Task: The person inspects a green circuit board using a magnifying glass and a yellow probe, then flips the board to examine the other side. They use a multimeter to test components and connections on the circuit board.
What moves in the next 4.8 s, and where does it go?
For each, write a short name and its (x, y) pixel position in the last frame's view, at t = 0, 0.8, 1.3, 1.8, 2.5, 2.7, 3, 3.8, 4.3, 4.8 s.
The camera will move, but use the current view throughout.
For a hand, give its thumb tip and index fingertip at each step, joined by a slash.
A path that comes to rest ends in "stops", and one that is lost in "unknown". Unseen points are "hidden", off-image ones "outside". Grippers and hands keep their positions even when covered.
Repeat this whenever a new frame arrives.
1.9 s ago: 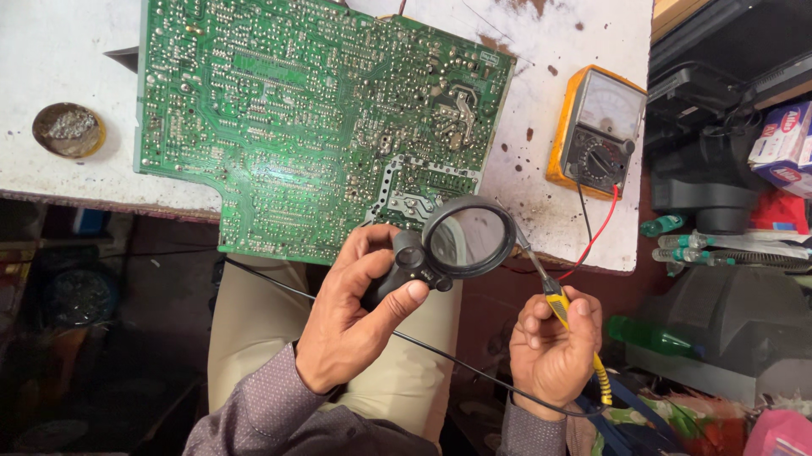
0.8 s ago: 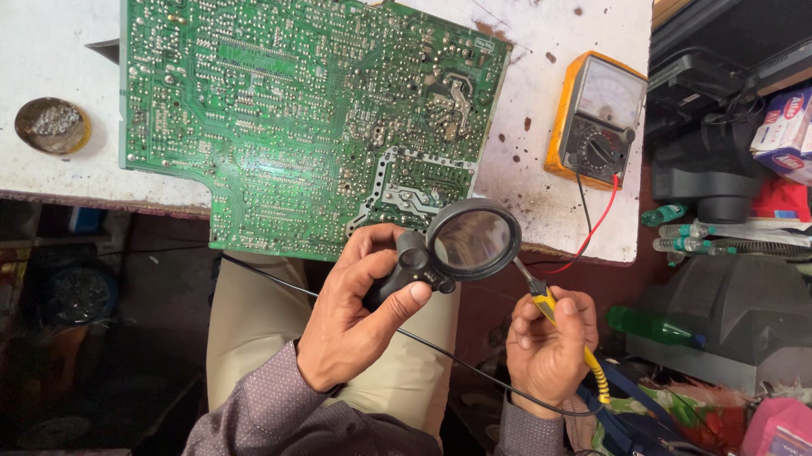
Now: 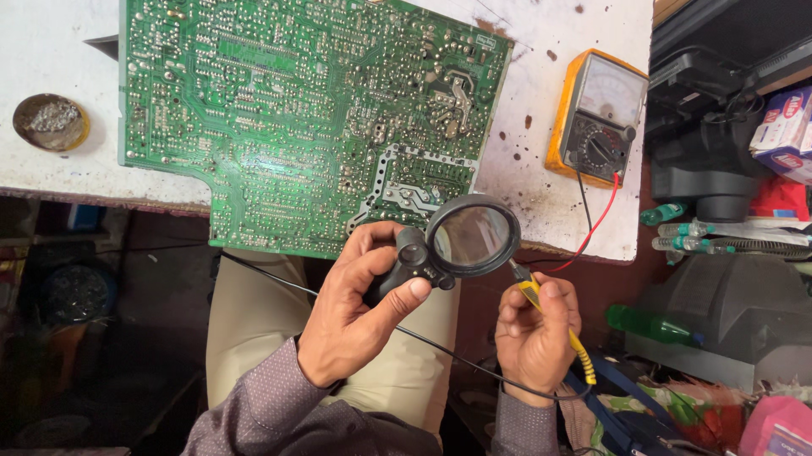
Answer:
yellow soldering iron: (534, 295) (562, 308) (541, 299) (545, 313) (553, 321) (553, 321) (555, 319) (563, 318) (580, 309) (562, 302)
right hand: (553, 287)/(540, 283) (583, 305)/(567, 299) (560, 302)/(552, 294) (537, 306)/(543, 290) (541, 299)/(544, 286) (542, 299)/(545, 286) (544, 297)/(547, 286) (537, 283)/(541, 273) (595, 310)/(590, 301) (580, 307)/(572, 296)

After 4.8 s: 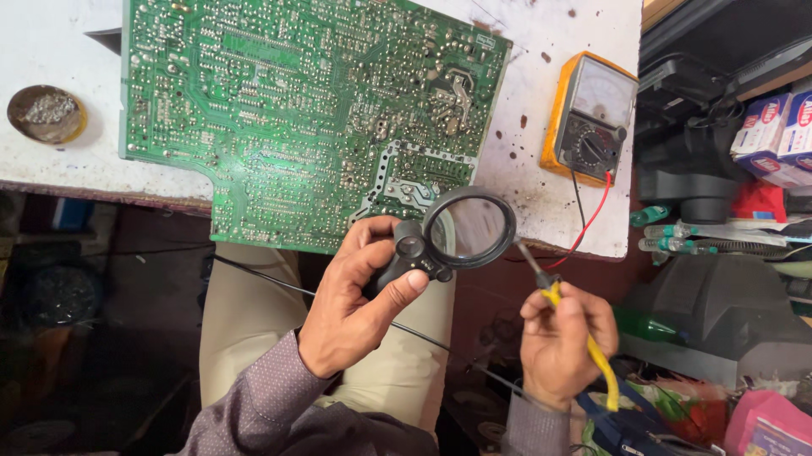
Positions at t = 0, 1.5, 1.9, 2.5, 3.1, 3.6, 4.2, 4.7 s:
black magnifying glass: (434, 244) (473, 196) (467, 202) (433, 239) (434, 241) (438, 191) (459, 168) (450, 180)
yellow soldering iron: (556, 299) hidden hidden (516, 284) (545, 295) (578, 248) (224, 131) (218, 134)
left hand: (424, 283)/(423, 265) (460, 236)/(448, 221) (456, 244)/(440, 238) (421, 278)/(420, 258) (422, 278)/(423, 256) (438, 225)/(445, 220) (467, 221)/(469, 187) (444, 225)/(442, 186)

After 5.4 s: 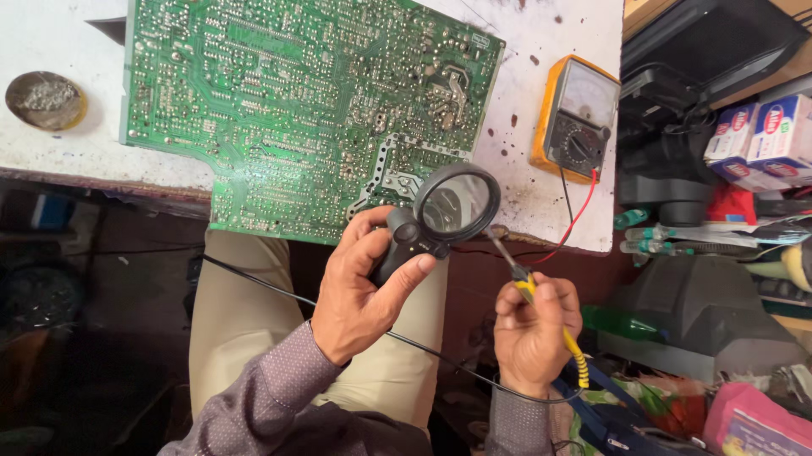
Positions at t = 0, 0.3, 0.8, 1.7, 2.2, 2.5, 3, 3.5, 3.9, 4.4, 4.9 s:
yellow soldering iron: (529, 289) (521, 284) (516, 281) (507, 288) (532, 283) (512, 279) (502, 282) (534, 281) (512, 278) stops
right hand: (549, 289)/(539, 285) (540, 278)/(529, 275) (536, 272)/(522, 270) (518, 286)/(515, 282) (550, 280)/(534, 275) (530, 271)/(520, 268) (520, 275)/(509, 273) (555, 276)/(538, 272) (532, 273)/(522, 271) (532, 271)/(518, 268) (529, 273)/(515, 269)

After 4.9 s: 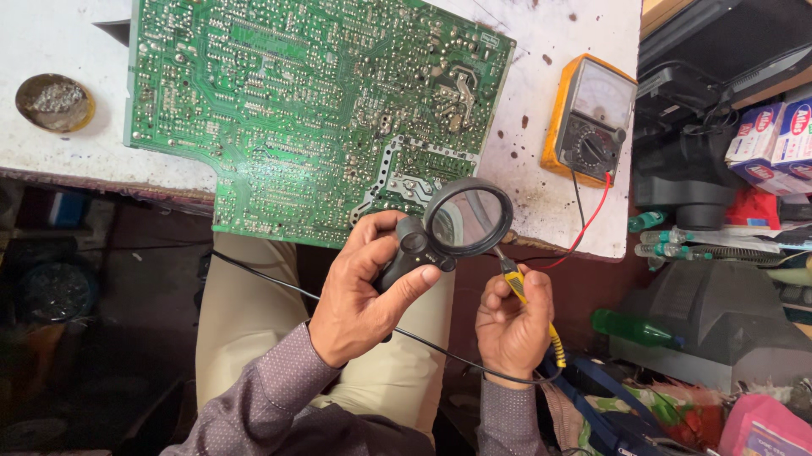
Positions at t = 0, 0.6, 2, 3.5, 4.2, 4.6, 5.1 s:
black magnifying glass: (435, 237) (429, 236) (428, 238) (431, 251) (436, 249) (428, 242) (394, 227)
yellow soldering iron: (516, 284) (537, 298) (536, 275) (561, 303) stops
left hand: (433, 279)/(425, 254) (429, 276)/(420, 255) (427, 279)/(420, 254) (428, 293)/(419, 266) (433, 292)/(421, 266) (427, 281)/(419, 262) (396, 264)/(395, 238)
right hand: (538, 277)/(523, 273) (556, 295)/(541, 293) (552, 262)/(540, 261) (591, 303)/(569, 289) (584, 306)/(567, 292) (588, 310)/(569, 294) (591, 308)/(572, 292)

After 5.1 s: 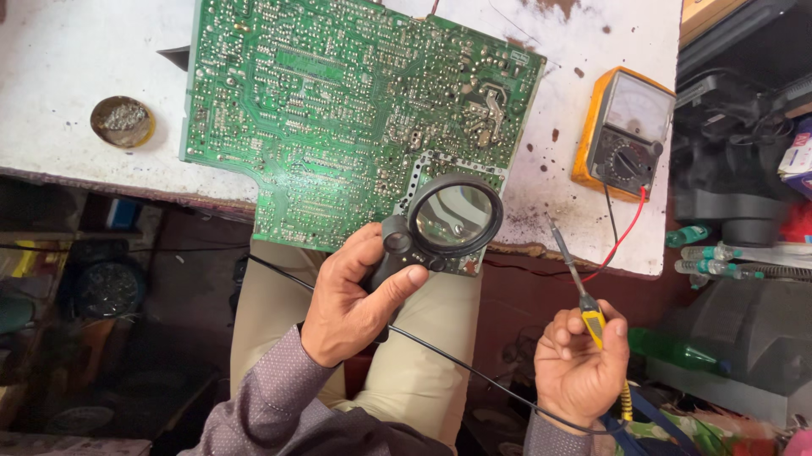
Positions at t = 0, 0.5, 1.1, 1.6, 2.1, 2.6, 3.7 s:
black magnifying glass: (420, 237) (424, 241) (425, 242) (424, 240) (431, 232) (432, 229) (412, 272)
yellow soldering iron: (593, 322) (593, 324) (588, 323) (589, 323) (592, 323) (596, 325) (546, 302)
left hand: (421, 273)/(421, 248) (424, 278)/(422, 256) (425, 280)/(423, 256) (425, 276)/(426, 251) (434, 270)/(432, 246) (435, 266)/(434, 242) (414, 298)/(430, 287)
right hand: (623, 327)/(603, 308) (624, 327)/(602, 315) (620, 327)/(600, 312) (619, 327)/(601, 309) (623, 327)/(604, 308) (627, 330)/(610, 311) (580, 322)/(575, 289)

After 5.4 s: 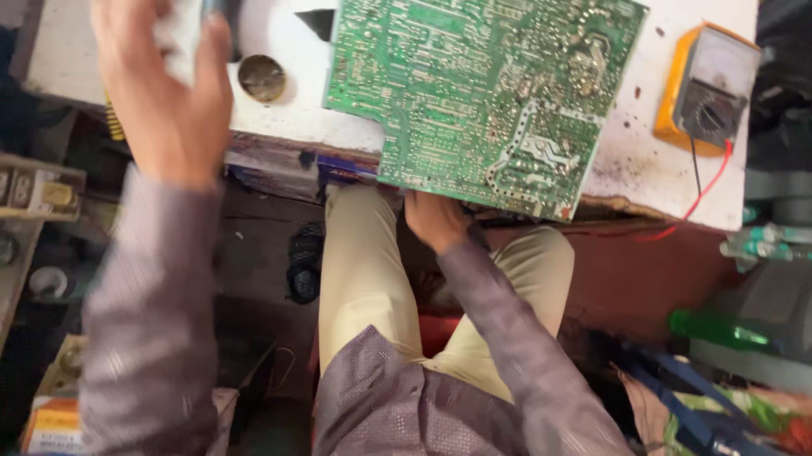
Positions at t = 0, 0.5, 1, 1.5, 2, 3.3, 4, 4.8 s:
green circuit board: (482, 89) (482, 89) (482, 89) (482, 89) (482, 89) (483, 75) (574, 63) (498, 90)
wooden desk drawer: hidden (359, 182) (390, 195) (388, 191) (388, 191) hidden hidden hidden
small yellow-handled tool: hidden hidden hidden hidden hidden (526, 230) (542, 238) (558, 246)
right hand: (399, 177)/(400, 153) (384, 182)/(389, 157) (432, 204)/(427, 194) (408, 182)/(426, 162) (335, 158)/(346, 154) (510, 218)/(522, 184) (429, 208)/(433, 210) (557, 238)/(549, 218)

